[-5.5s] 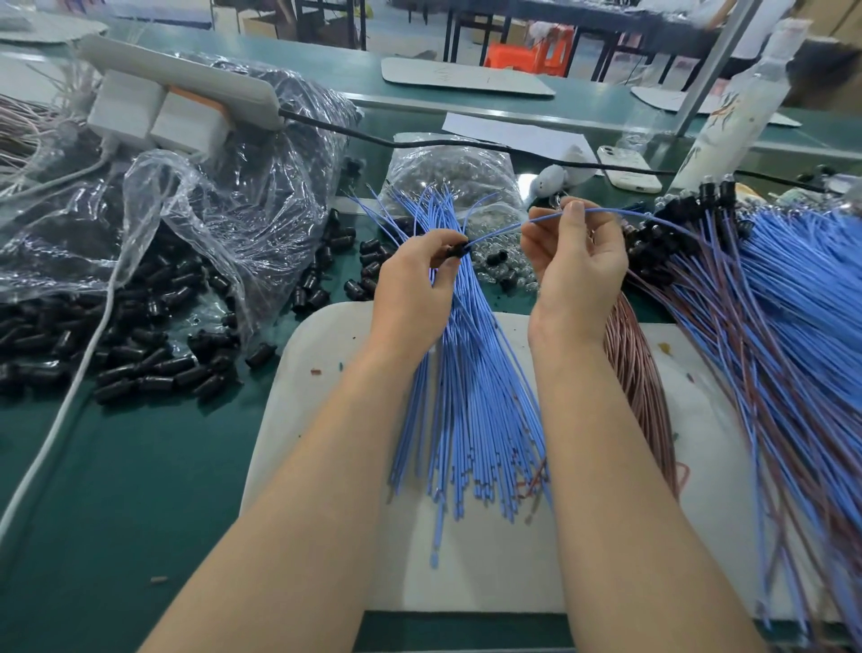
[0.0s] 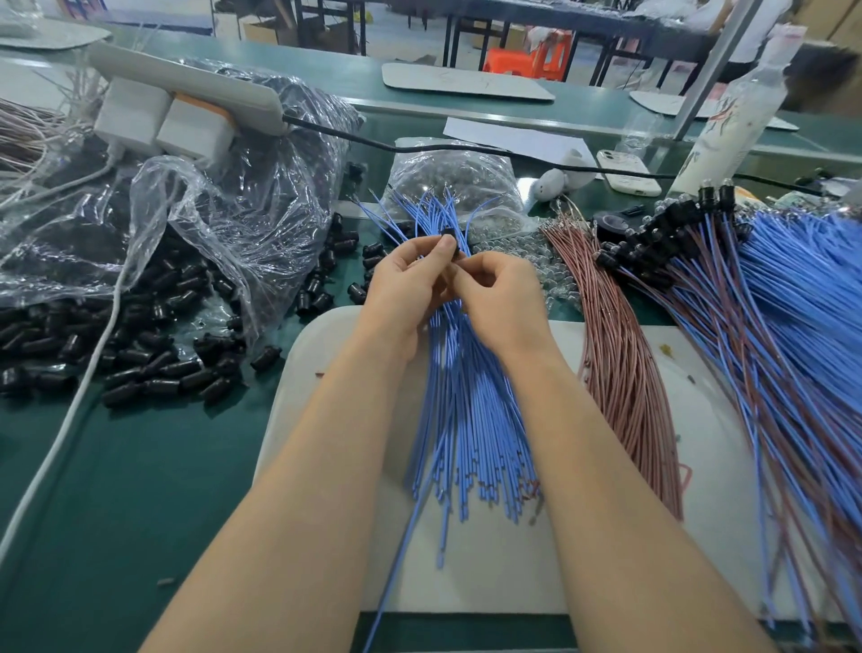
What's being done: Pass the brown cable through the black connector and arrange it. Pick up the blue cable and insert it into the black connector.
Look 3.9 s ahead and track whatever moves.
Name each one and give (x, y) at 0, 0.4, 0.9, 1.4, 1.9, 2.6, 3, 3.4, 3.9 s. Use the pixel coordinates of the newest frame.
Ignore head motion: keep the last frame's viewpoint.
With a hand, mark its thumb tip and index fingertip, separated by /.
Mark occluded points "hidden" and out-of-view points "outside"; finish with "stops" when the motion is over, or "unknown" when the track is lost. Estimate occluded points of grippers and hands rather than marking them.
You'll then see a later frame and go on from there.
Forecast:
black connector: hidden hidden hidden (406, 243) (415, 242) (456, 231) (441, 221) (490, 262) (493, 265)
blue cable: (430, 464) (432, 460) (432, 464) (404, 432) (399, 431) (441, 447) (434, 446) (432, 445) (423, 410)
brown cable: hidden hidden hidden hidden hidden (537, 390) (561, 245) (637, 276) (639, 206)
right hand: (443, 262)/(441, 274) (436, 275)/(437, 287) (443, 266)/(444, 279) (481, 252)/(484, 271) (583, 297)/(591, 287) (476, 257)/(466, 284) (547, 222)/(535, 223) (539, 231)/(529, 239) (575, 209)/(560, 225)

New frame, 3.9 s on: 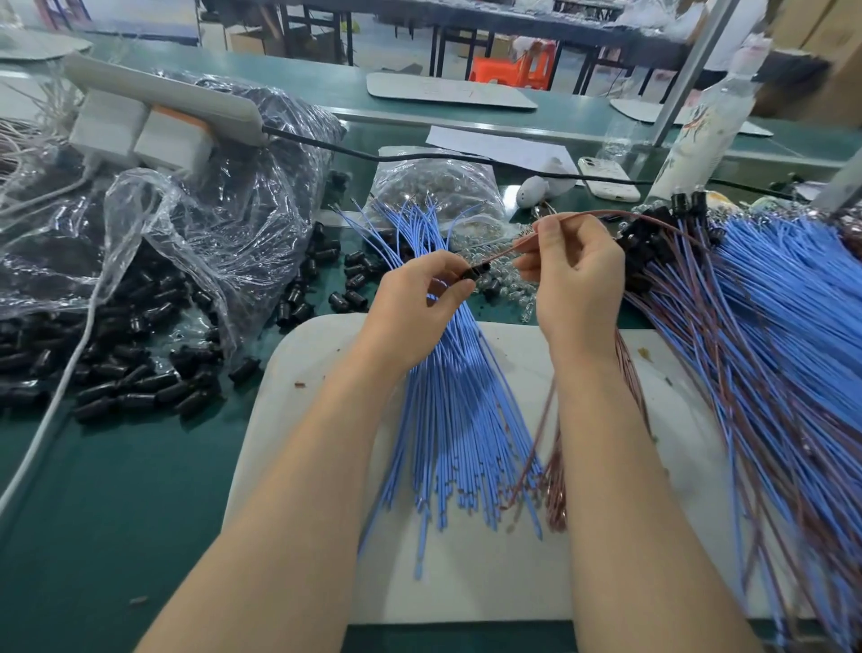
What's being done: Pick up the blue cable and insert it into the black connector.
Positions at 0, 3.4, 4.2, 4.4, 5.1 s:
black connector: (474, 272) (443, 241) (451, 251) stops
blue cable: (407, 417) (403, 436) (399, 411) (399, 411) (397, 401)
brown cable: (613, 213) (454, 448) (452, 458) stops
left hand: (469, 280)/(474, 277) (448, 257)/(450, 239) (451, 269)/(458, 248) stops

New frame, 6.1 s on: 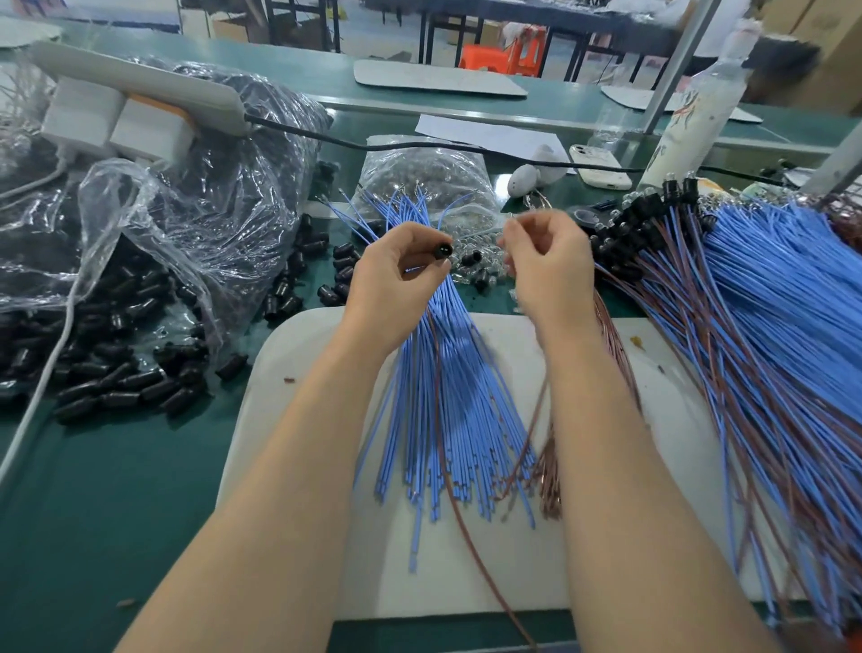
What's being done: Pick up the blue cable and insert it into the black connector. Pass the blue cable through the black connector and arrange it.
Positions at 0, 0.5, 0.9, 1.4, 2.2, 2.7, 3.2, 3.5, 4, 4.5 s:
black connector: (442, 250) (445, 251) (447, 250) (456, 257) (425, 244) (431, 247) (438, 246) (443, 250) (432, 248) (432, 245)
brown cable: (443, 458) (442, 450) (444, 451) (438, 453) (425, 450) stops
small metal clip: (504, 238) (454, 240) (455, 238) (468, 247) (464, 229) (462, 217) (450, 234) (455, 240) (473, 219) (449, 243)
left hand: (445, 265)/(452, 247) (447, 266)/(453, 249) (444, 265)/(459, 246) (459, 264)/(460, 258) (431, 257)/(432, 242) (434, 262)/(438, 246) (439, 261)/(448, 244) (446, 262)/(454, 248) (436, 261)/(441, 246) (434, 258)/(444, 243)
right hand: (510, 223)/(508, 225) (465, 239)/(452, 227) (466, 236)/(451, 226) (472, 245)/(463, 234) (465, 271)/(458, 256) (471, 218)/(462, 202) (462, 234)/(450, 226) (465, 240)/(454, 230) (475, 224)/(473, 220) (460, 240)/(453, 230)

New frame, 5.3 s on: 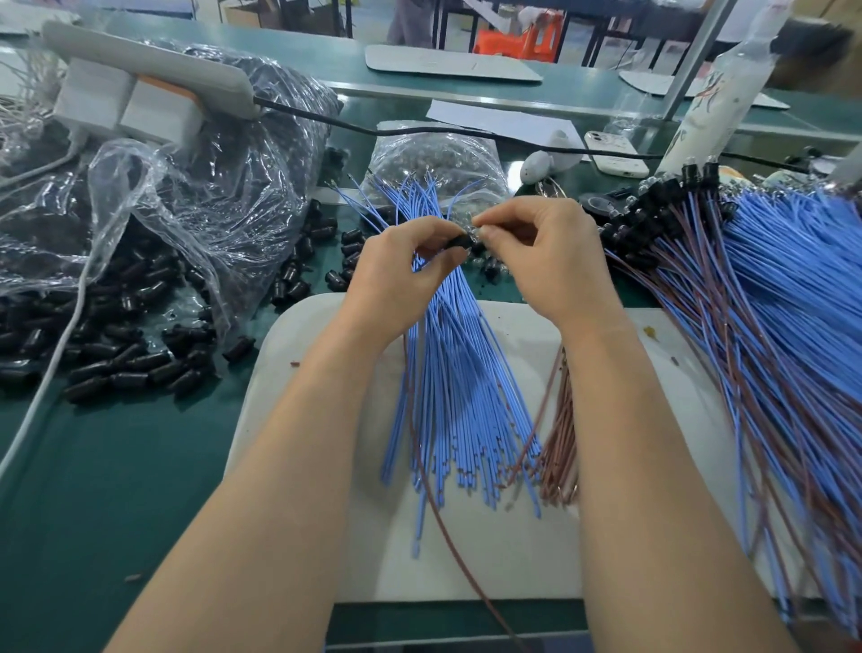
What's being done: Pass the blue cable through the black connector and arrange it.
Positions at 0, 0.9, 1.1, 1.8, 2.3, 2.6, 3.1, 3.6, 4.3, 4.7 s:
black connector: (459, 242) (441, 229) (444, 230) (456, 246) (442, 226) (436, 219) (451, 218) (432, 220) (461, 243) (460, 232)
blue cable: hidden hidden hidden (338, 611) (335, 620) hidden hidden hidden (334, 618) (328, 628)
brown cable: (414, 438) (385, 432) (382, 431) (379, 448) (370, 438) (368, 427) (363, 514) (362, 512) (350, 526) (338, 615)
small metal clip: (474, 233) (456, 220) (455, 225) (466, 241) (451, 223) (440, 219) (438, 219) (437, 219) (473, 238) (474, 229)
left hand: (462, 248)/(465, 239) (440, 244)/(454, 227) (438, 244)/(453, 225) (454, 251)/(461, 243) (439, 237)/(449, 222) (431, 235)/(447, 216) (437, 238)/(438, 229) (428, 235)/(436, 230) (457, 251)/(464, 238) (453, 236)/(460, 229)
right hand: (482, 228)/(472, 220) (472, 219)/(460, 212) (470, 221)/(455, 214) (474, 238)/(463, 229) (493, 203)/(486, 205) (475, 203)/(468, 200) (444, 217)/(453, 215) (469, 215)/(471, 194) (480, 234)/(472, 226) (477, 221)/(477, 220)

